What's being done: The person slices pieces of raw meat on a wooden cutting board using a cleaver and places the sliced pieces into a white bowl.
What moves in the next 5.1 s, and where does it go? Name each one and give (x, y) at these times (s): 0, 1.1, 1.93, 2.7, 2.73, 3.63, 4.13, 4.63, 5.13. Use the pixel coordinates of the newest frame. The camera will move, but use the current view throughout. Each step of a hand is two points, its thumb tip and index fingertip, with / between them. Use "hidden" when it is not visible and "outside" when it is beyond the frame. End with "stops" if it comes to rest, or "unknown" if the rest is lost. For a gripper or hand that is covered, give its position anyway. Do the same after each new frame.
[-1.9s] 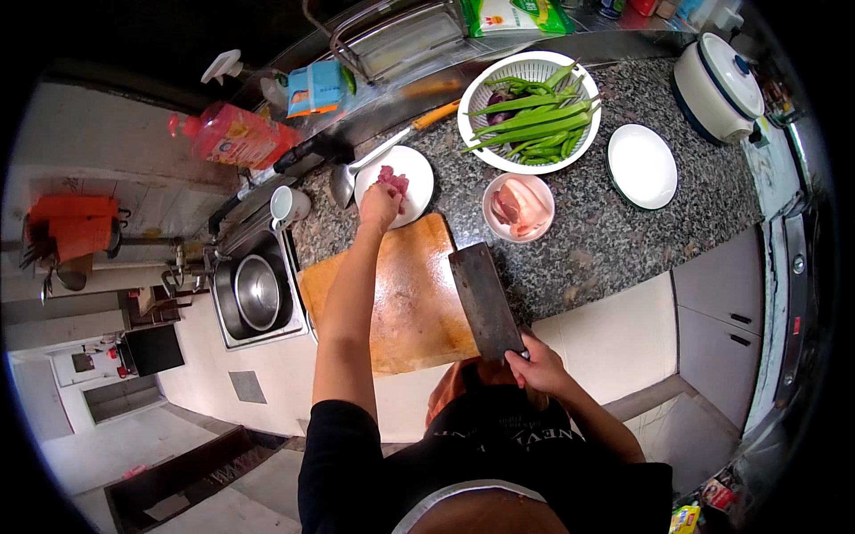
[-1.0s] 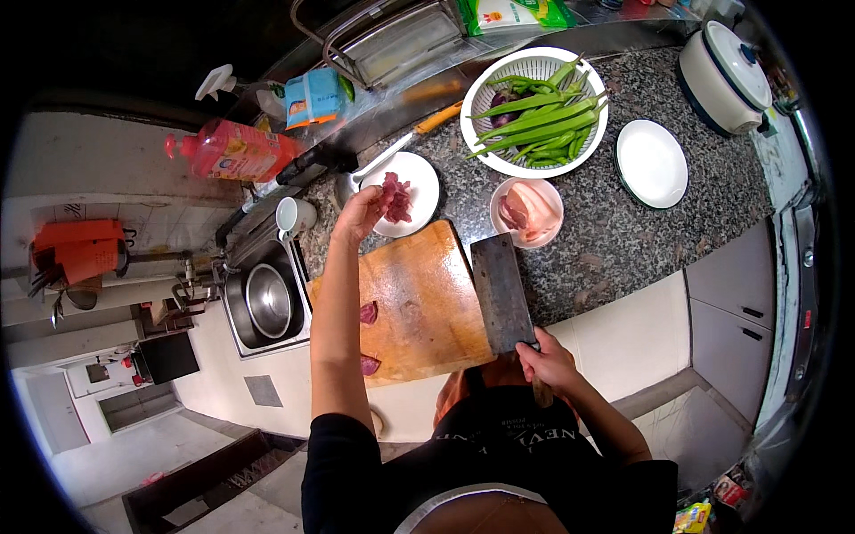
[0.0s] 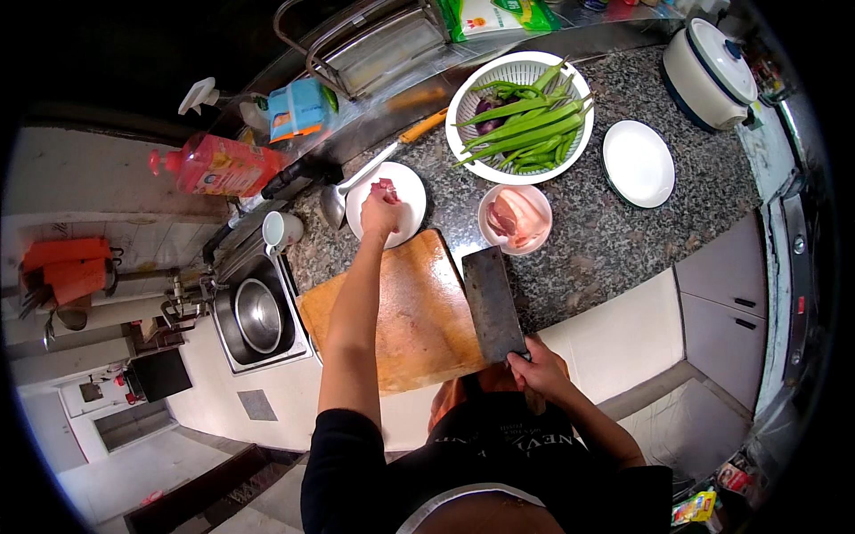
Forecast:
steel cleaver: (494, 307) (493, 310) (478, 306) (457, 291) (457, 290) (454, 314) (403, 333) (396, 374) (434, 368)
small meat slice with sinew: hidden (373, 194) (416, 263) (420, 255) (421, 256) (415, 263) stops
thin scrap of sinew: hidden hidden (419, 284) (429, 272) (430, 272) (292, 307) (239, 321) (278, 268) hidden
left hand: (398, 204)/(394, 207) (372, 176)/(367, 178) (414, 296)/(406, 297) (423, 286)/(418, 287) (424, 284)/(420, 285) (269, 353)/(269, 355) (226, 324)/(226, 323) (304, 287)/(308, 282) (369, 291)/(372, 286)
right hand: (509, 356)/(508, 354) (509, 358)/(508, 356) (503, 352)/(504, 348) (496, 322)/(499, 307) (497, 321)/(500, 307) (495, 339)/(495, 328) (425, 377)/(428, 375) (402, 420)/(406, 418) (438, 411)/(439, 414)

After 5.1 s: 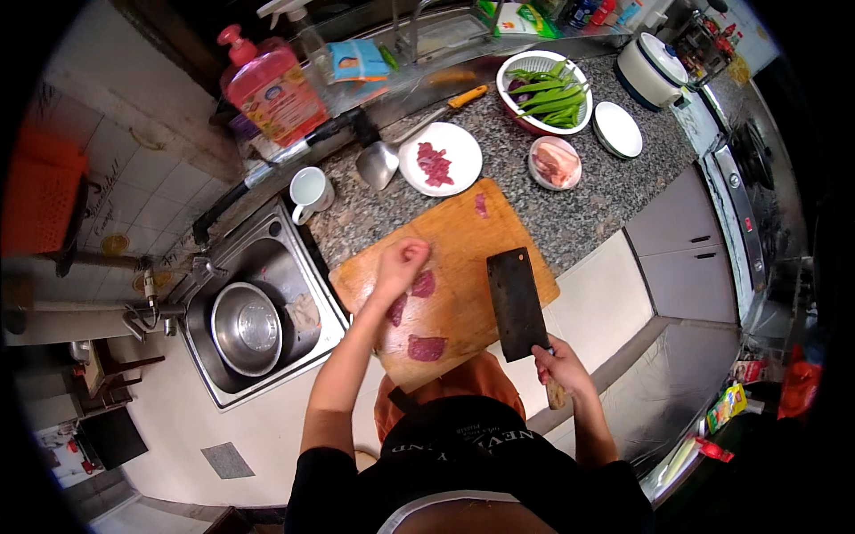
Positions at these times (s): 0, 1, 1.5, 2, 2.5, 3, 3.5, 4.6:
steel cleaver: (517, 306) (521, 279) (513, 286) (497, 274) (474, 278) (424, 259) (468, 278) (424, 255)
small chunk of raw red meat: (422, 283) (420, 269) (438, 281) (456, 275) (450, 291) (449, 286) (450, 292) (455, 282)
left hand: (423, 250)/(423, 247) (425, 274)/(409, 262) (443, 287)/(430, 283) (449, 283)/(447, 277) stops
right hand: (534, 349)/(534, 353) (548, 318)/(544, 315) (537, 330)/(534, 320) (535, 313)/(536, 306) (526, 309)/(519, 297) (479, 286)/(476, 278) (515, 300)/(512, 296) (480, 277)/(477, 274)

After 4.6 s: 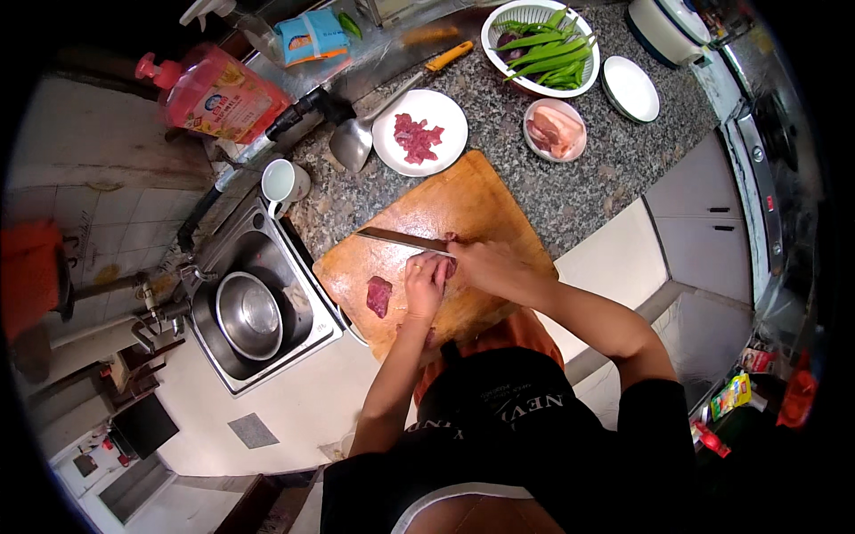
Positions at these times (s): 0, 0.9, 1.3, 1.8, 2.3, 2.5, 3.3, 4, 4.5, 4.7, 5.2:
steel cleaver: (407, 240) (403, 250) (460, 266) (397, 249) (471, 273) (452, 268) (459, 273) (469, 276) (412, 270) (432, 255) (461, 277)
small chunk of raw red meat: (444, 266) (442, 272) (439, 273) (436, 268) (439, 278) (440, 279) (438, 280) (436, 283) (437, 283) (443, 270) (437, 285)
right hand: (469, 262)/(467, 258) (468, 273)/(463, 268) (520, 291)/(515, 282) (462, 268)/(458, 263) (529, 297)/(524, 289) (508, 291)/(503, 283) (516, 292)/(509, 284) (532, 297)/(525, 288) (478, 283)/(473, 278) (493, 274)/(487, 269) (522, 296)/(515, 290)

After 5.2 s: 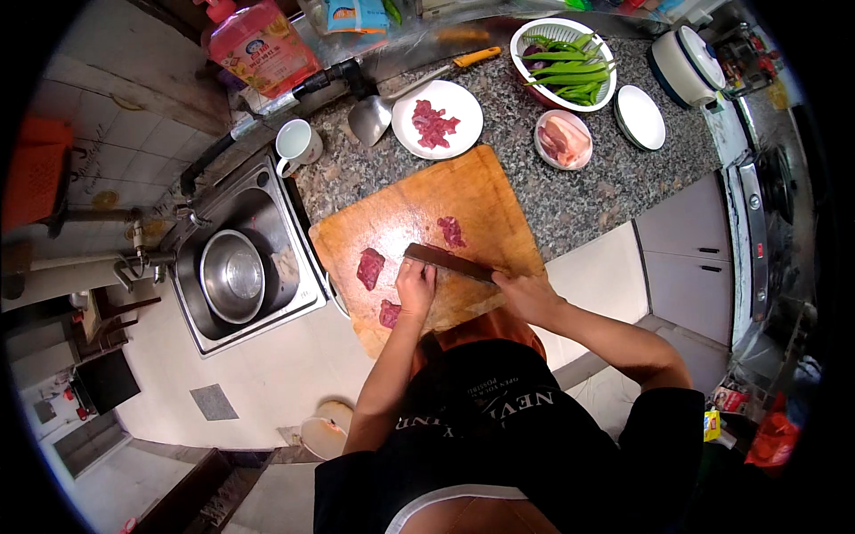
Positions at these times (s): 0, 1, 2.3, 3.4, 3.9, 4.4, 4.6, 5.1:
steel cleaver: (453, 263) (398, 248) (427, 251) (441, 251) (413, 242) (449, 248) (449, 260) (418, 241)
right hand: (510, 290)/(504, 283) (460, 269)/(455, 265) (480, 279)/(475, 268) (491, 276)/(486, 266) (460, 265)/(457, 256) (493, 277)/(492, 269) (497, 284)/(492, 275) (471, 267)/(464, 256)

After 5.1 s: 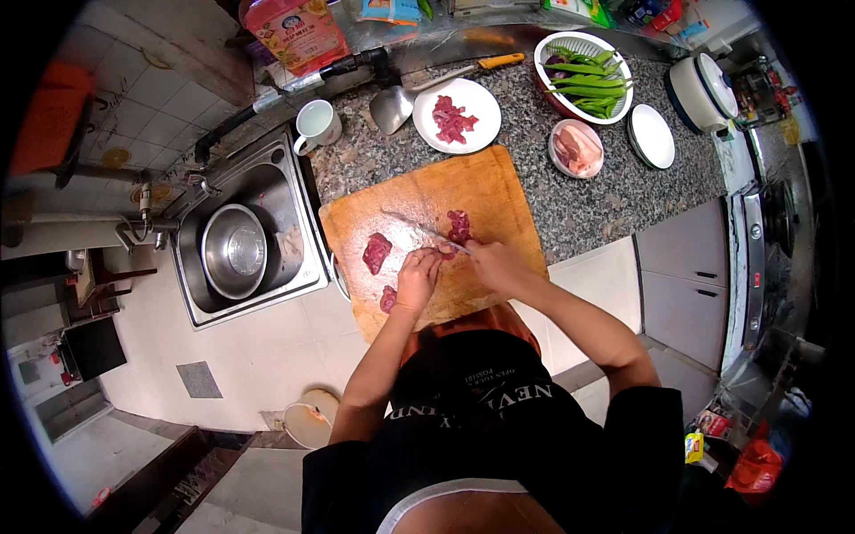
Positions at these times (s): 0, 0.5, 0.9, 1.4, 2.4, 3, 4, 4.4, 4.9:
steel cleaver: (426, 231) (411, 246) (439, 225) (444, 262) (507, 253) (467, 254) (528, 201) (530, 229) (507, 247)
bunch of thin red meat slices: (458, 227) (458, 227) (458, 227) (458, 227) (446, 234) (438, 236) (451, 117) stops
left hand: (438, 260)/(438, 259) (437, 261)/(435, 260) (438, 259)/(429, 247) (441, 256)/(429, 235) (443, 247)/(434, 227) (443, 253)/(432, 212) (418, 131)/(427, 116) (448, 124)/(439, 105) (372, 250)/(357, 242)
right hand: (475, 261)/(470, 251) (468, 271)/(462, 263) (486, 263)/(482, 250) (499, 296)/(498, 291) (515, 295)/(515, 299) (479, 297)/(481, 300) (537, 251)/(535, 252) (537, 280)/(535, 278) (518, 293)/(517, 295)

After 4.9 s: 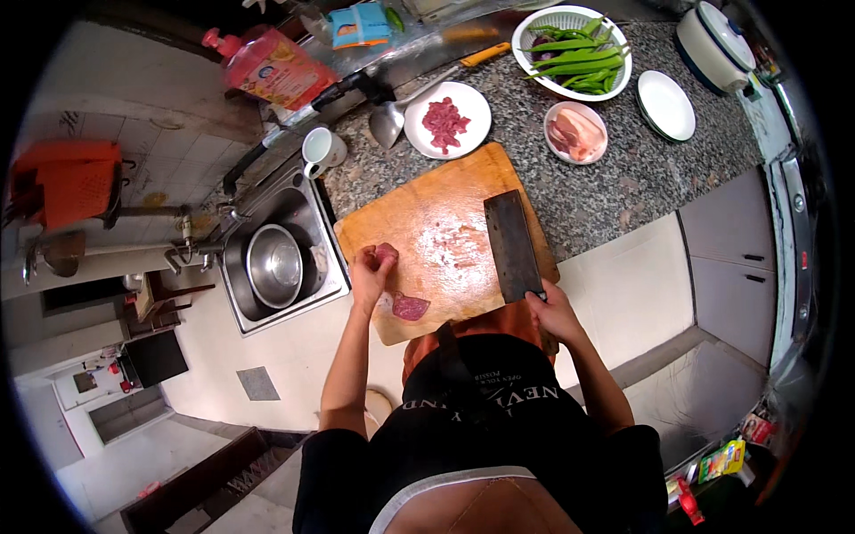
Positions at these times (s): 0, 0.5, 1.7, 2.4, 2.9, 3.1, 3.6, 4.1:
steel cleaver: (513, 247) (502, 248) (464, 253) (449, 241) (440, 217) (459, 240) (461, 246) (417, 232)
oblong chunk of raw red meat: (385, 256) (391, 259) (444, 230) (441, 254) (445, 245) (443, 248) stops
left hand: (390, 258)/(376, 252) (404, 267)/(392, 261) (447, 249)/(449, 239) (448, 249)/(449, 239) (453, 243)/(454, 236) (450, 246)/(449, 237) stops
right hand: (527, 294)/(527, 295) (516, 292)/(519, 292) (512, 297)/(501, 266) (498, 286)/(487, 251) (494, 251)/(482, 226) (521, 265)/(502, 239) (516, 278)/(497, 245) (478, 255)/(459, 230)

